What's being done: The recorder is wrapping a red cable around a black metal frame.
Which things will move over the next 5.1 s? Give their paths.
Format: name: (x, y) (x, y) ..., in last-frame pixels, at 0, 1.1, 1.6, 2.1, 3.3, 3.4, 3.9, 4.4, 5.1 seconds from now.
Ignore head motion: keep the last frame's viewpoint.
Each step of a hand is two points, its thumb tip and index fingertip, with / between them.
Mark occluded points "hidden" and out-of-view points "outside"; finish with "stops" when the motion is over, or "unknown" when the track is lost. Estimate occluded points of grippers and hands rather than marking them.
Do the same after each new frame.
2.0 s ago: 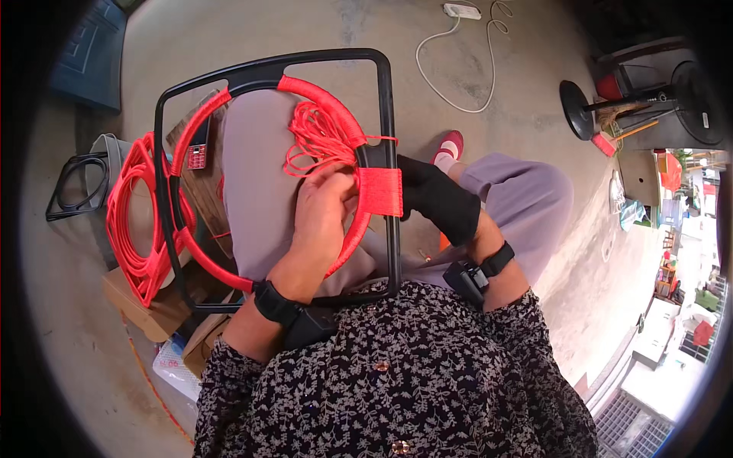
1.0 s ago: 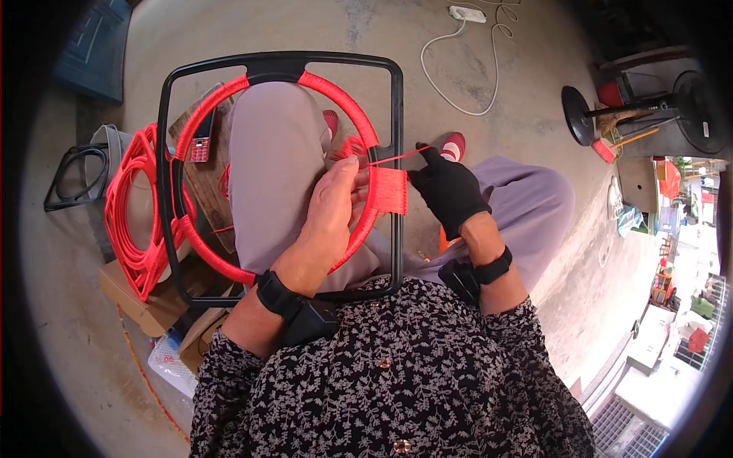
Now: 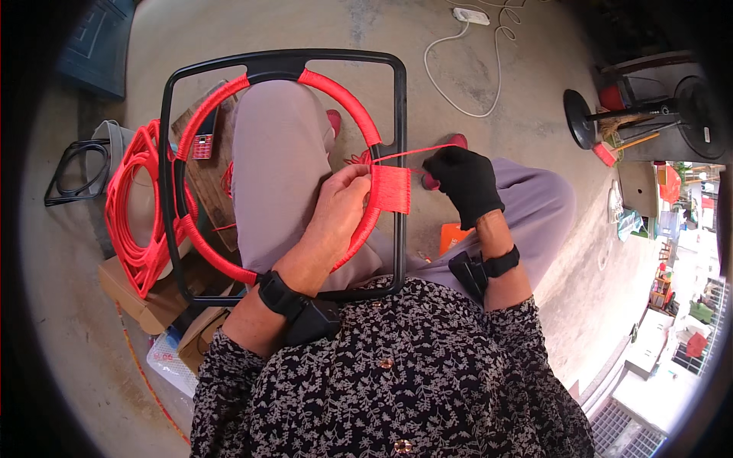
small bundle of red cord: (361, 158) (421, 175) (423, 159) (412, 160) (359, 144) (384, 139) (345, 143) hidden hidden
left hand: (370, 179)/(385, 174) (381, 170)/(389, 164) (385, 169)/(396, 159) (383, 167)/(398, 163) (375, 163)/(387, 160) (377, 163)/(390, 159) (375, 165)/(385, 159) (379, 165)/(390, 167) (389, 170)/(399, 176)
right hand: (430, 166)/(434, 154) (426, 177)/(423, 162) (422, 161)/(421, 161) (443, 162)/(458, 136) (415, 178)/(404, 152) (416, 172)/(411, 143) (471, 161)/(462, 146) (397, 178)/(392, 159) (399, 156)/(397, 151)

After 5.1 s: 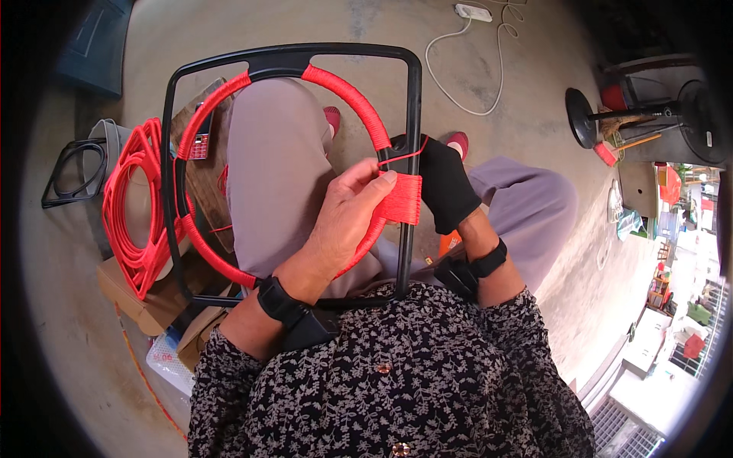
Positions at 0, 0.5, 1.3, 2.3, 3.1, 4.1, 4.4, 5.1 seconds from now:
black frame with red-wrapped ring: (286, 176) (284, 177) (285, 177) (286, 176) (277, 179) (278, 180) (266, 189) (291, 173)
small bundle of red cord: hidden (411, 139) (424, 151) (453, 139) (555, 177) (465, 176) (583, 180) hidden
left hand: (389, 173)/(400, 179) (387, 174)/(393, 170) (398, 180)/(409, 161) (375, 168)/(381, 159) (377, 167)/(384, 160) (377, 168)/(377, 172) (352, 165)/(358, 174) (357, 158)/(363, 166)
right hand: (400, 157)/(398, 151) (438, 151)/(436, 141) (431, 164)/(445, 130) (446, 182)/(445, 166) (521, 183)/(501, 175) (457, 157)/(440, 163) (562, 153)/(547, 148) (443, 73)/(430, 74)

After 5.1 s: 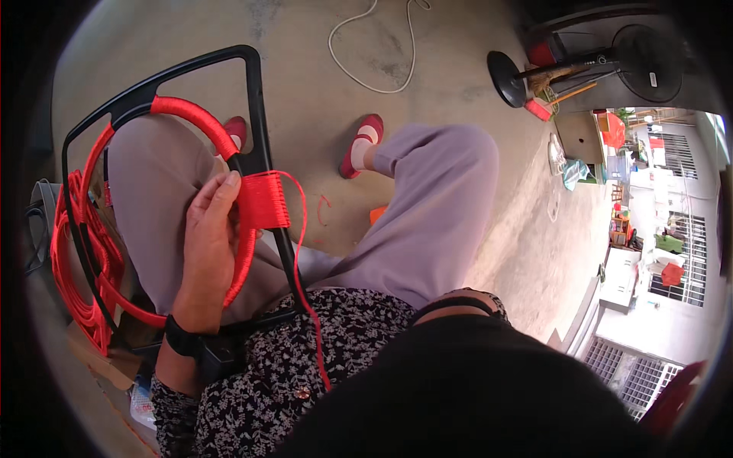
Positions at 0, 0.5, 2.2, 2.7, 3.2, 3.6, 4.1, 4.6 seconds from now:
black frame with red-wrapped ring: (171, 206) (169, 202) (158, 215) (158, 215) (153, 215) (157, 212) (161, 212) (170, 214)
small bundle of red cord: hidden hidden (456, 122) (351, 204) (385, 139) (340, 172) (346, 174) (355, 102)
left hand: (231, 172)/(241, 178) (225, 168)/(235, 174) (242, 174)/(252, 169) (235, 165)/(242, 163) (241, 175)/(246, 166) (236, 166)/(244, 164) (245, 174)/(260, 184) (243, 175)/(266, 174)
right hand: (307, 54)/(298, 59) (287, 55)/(282, 64) (464, 121)/(456, 112) (347, 181)/(340, 188) (368, 128)/(361, 121) (330, 144)/(320, 161) (351, 128)/(350, 149) (344, 129)/(354, 104)

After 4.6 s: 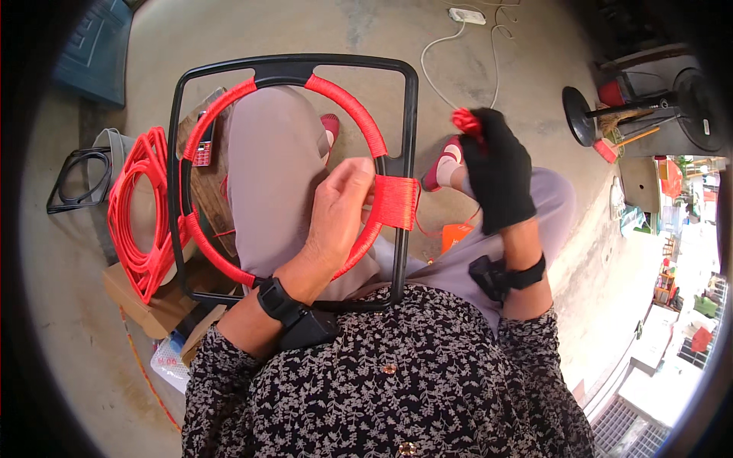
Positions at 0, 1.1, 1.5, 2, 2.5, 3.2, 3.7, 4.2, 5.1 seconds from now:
small bundle of red cord: (466, 124) (568, 123) (515, 116) (440, 195) (489, 184) (415, 242) (361, 167) (530, 153) (445, 176)
left hand: (365, 164)/(380, 169) (363, 162)/(368, 149) (364, 167)/(368, 159) (364, 167)/(368, 161) (371, 167)/(373, 165) (370, 179)/(382, 172) (362, 178)/(365, 155) (365, 160)/(371, 157) (389, 171)/(406, 172)
right hand: (455, 145)/(464, 125) (598, 164)/(585, 134) (556, 163)/(545, 134) (430, 173)/(423, 178) (491, 170)/(483, 173) (395, 229)/(386, 188) (376, 175)/(372, 131) (530, 153)/(524, 144) (462, 134)/(455, 143)

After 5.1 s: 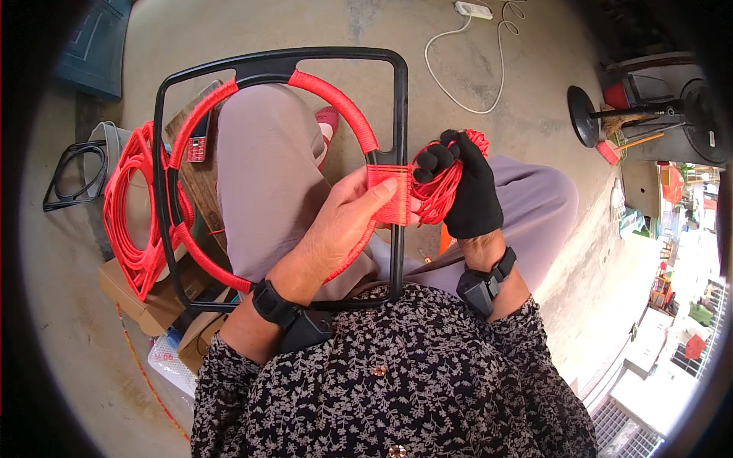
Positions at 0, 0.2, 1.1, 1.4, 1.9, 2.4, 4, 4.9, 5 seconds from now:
small bundle of red cord: (444, 179) (449, 179) (343, 126) (363, 132) (445, 131) (480, 142) (435, 190) (440, 199) (476, 200)
left hand: (387, 174)/(404, 174) (392, 180)/(407, 177) (351, 167)/(359, 155) (359, 170)/(367, 155) (354, 164)/(360, 149) (377, 172)/(378, 149) (383, 179)/(373, 166) (371, 168)/(366, 170) (368, 163)/(373, 161)
right hand: (464, 135)/(456, 144) (464, 139)/(457, 153) (428, 149)/(411, 165) (407, 165)/(406, 154) (477, 180)/(471, 163) (464, 195)/(456, 173) (417, 157)/(418, 170) (427, 164)/(421, 176) (492, 158)/(472, 151)

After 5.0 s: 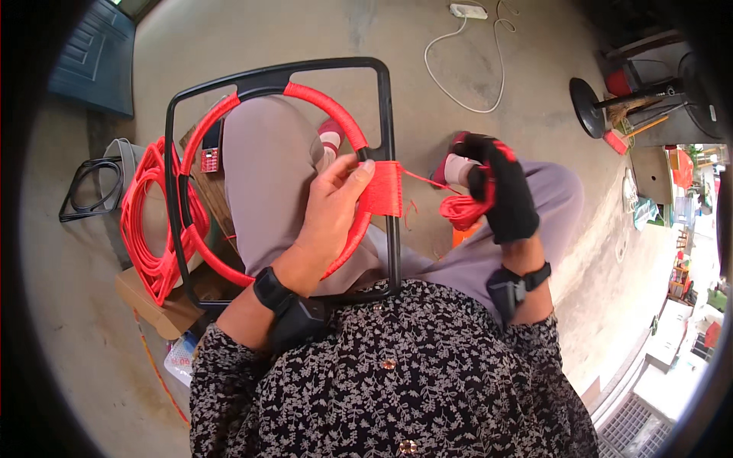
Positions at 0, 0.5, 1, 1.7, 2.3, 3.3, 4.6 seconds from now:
black frame with red-wrapped ring: (278, 184) (282, 185) (293, 182) (287, 176) (298, 172) stops
small bundle of red cord: (475, 192) (593, 214) (474, 240) (343, 165) (452, 184) (459, 163) (463, 187)
left hand: (367, 162)/(373, 160) (399, 170)/(404, 168) (372, 156)/(388, 156) (341, 174)/(345, 155) (373, 167)/(379, 148) (374, 161)/(382, 156) (376, 161)/(391, 170)
right hand: (487, 149)/(469, 144) (608, 201)/(591, 187) (479, 227)/(469, 212) (426, 149)/(438, 115) (466, 181)/(464, 173) (454, 124)/(440, 132) (472, 150)/(466, 165)

